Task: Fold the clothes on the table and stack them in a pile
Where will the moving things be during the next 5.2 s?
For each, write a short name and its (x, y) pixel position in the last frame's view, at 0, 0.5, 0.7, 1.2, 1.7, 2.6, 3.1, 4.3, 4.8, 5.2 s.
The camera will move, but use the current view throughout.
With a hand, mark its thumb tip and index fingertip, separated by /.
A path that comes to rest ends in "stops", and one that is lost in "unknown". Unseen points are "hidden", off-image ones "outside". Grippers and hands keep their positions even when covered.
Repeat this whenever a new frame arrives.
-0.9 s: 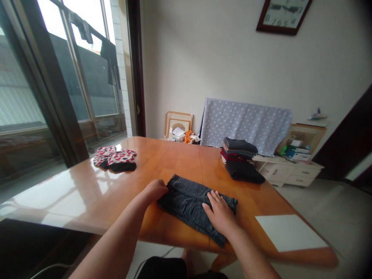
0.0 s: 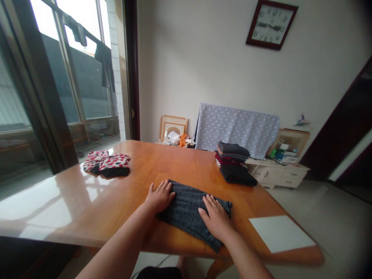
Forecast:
dark gray heathered garment: (192, 212) (190, 212) (187, 210) (188, 208) (191, 211) (189, 208) (188, 204) (174, 201) (177, 205) (187, 209)
left hand: (175, 193)/(173, 185) (188, 203)/(195, 197) (201, 210)/(209, 205) (204, 204)/(207, 205) (186, 194)/(182, 184) (220, 248)/(219, 230) (210, 225)/(213, 221) (157, 192)/(157, 190) (159, 205)/(163, 196) (178, 191)/(183, 189)
right hand: (201, 209)/(203, 198) (229, 216)/(222, 206) (230, 218)/(222, 210) (229, 211)/(223, 209) (213, 212)/(213, 199) unknown

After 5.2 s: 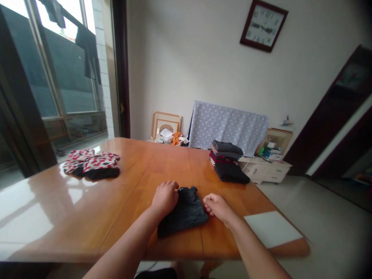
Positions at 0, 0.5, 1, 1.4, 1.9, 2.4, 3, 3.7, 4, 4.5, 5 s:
left hand: (174, 194)/(179, 191) (184, 192)/(186, 190) (186, 190)/(187, 185) (187, 189)/(189, 186) (191, 195)/(194, 191) (193, 196)/(194, 191) (195, 198)/(193, 189) (196, 199)/(193, 187) (194, 200)/(194, 187) (187, 199)/(187, 184) (171, 198)/(172, 189)
right hand: (203, 201)/(204, 204) (194, 197)/(190, 188) (192, 187)/(193, 191) (192, 188)/(194, 188) (208, 195)/(206, 198) (205, 221)/(204, 221) (198, 188)/(200, 193) (196, 191)/(197, 190) (194, 186)/(189, 184) (185, 198)/(189, 188) (183, 201)/(188, 190)

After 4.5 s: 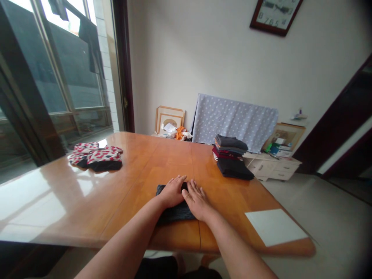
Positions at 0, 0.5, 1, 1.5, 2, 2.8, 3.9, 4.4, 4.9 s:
left hand: (186, 192)/(187, 178) (170, 191)/(171, 182) (148, 186)/(149, 188) (159, 191)/(160, 188) (194, 192)/(197, 186) (189, 182)/(191, 181) (175, 180)/(174, 177) (165, 197)/(158, 201) (164, 199)/(161, 197)

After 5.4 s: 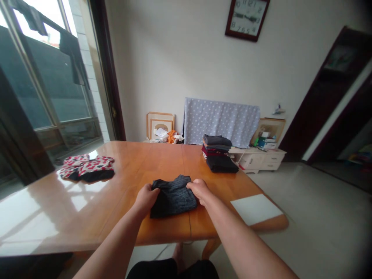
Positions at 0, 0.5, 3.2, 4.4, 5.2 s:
dark gray heathered garment: (173, 197) (207, 170) (223, 162) (224, 159) (225, 159)
left hand: (160, 190)/(157, 193) (196, 164)/(193, 163) (219, 157)/(219, 156) (215, 156)/(216, 158) (221, 160)/(218, 156)
right hand: (189, 187)/(191, 188) (220, 164)/(223, 165) (227, 156)/(225, 156) unknown

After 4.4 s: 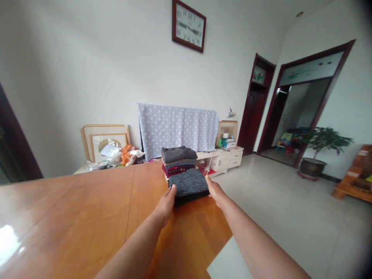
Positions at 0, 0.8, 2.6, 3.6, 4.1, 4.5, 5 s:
left hand: (175, 185)/(178, 184) (185, 188)/(181, 181) (169, 187)/(167, 183) outside/(84, 265) outside outside outside

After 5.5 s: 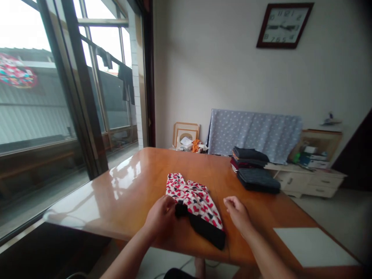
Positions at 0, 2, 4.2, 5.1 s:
heart-patterned top with black trim: (195, 205) (197, 207) (193, 188) (193, 190)
left hand: (178, 206)/(178, 206) (170, 178)/(166, 180) (173, 203)/(175, 198) (198, 218)/(200, 203)
right hand: (226, 201)/(224, 204) (247, 182)/(242, 180) (219, 213)/(215, 202) (225, 202)/(218, 202)

